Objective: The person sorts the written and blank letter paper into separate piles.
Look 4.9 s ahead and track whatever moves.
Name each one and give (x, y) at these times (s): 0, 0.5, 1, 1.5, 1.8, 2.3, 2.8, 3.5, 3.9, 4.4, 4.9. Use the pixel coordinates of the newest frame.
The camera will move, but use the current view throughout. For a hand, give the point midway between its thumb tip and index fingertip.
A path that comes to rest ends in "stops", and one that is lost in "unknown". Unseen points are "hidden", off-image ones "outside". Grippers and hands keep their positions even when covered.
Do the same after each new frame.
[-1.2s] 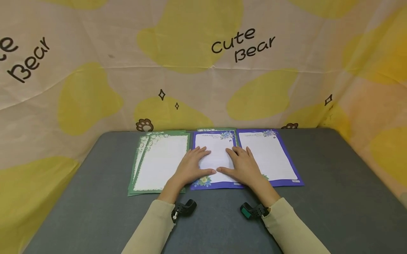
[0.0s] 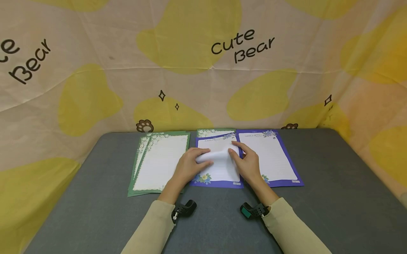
purple-bordered letter paper: (217, 157) (219, 155) (220, 152) (223, 151) (227, 150) (245, 146) (266, 145) (268, 151) (266, 155) stops
left hand: (209, 157) (205, 153) (197, 146) (200, 148) (205, 147) (222, 145) (242, 144) (245, 151) (244, 155) (244, 156) (238, 152)
right hand: (228, 146) (229, 145) (231, 143) (237, 142) (242, 139) (260, 134) (282, 130) (283, 138) (279, 144) (277, 148) (277, 147)

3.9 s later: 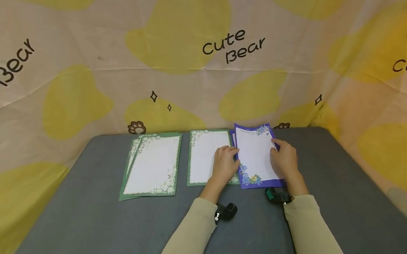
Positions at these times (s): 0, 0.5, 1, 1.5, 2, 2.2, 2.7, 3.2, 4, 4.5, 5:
left hand: (237, 155) (237, 156) (232, 152) (205, 151) (202, 156) (203, 156) (204, 157) (206, 159) (204, 159) (205, 156) (203, 153)
right hand: (272, 143) (270, 148) (270, 147) (270, 147) (268, 143) (242, 142) (219, 159) (218, 159) (222, 156) (227, 146) (230, 143)

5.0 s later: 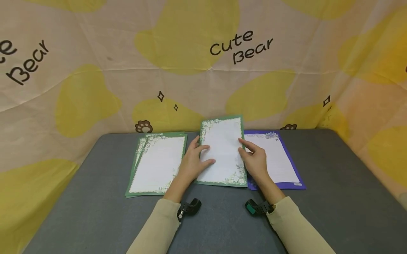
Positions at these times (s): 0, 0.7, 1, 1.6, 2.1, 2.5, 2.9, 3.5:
green-bordered letter paper: (222, 150) (223, 148) (222, 147) (216, 144) (194, 146) (174, 151) (165, 158) (162, 164)
left hand: (209, 153) (203, 146) (203, 145) (193, 137) (171, 136) (153, 141) (146, 149) (141, 157)
right hand: (236, 143) (238, 142) (236, 140) (235, 132) (215, 137) (194, 143) (182, 151) (181, 155)

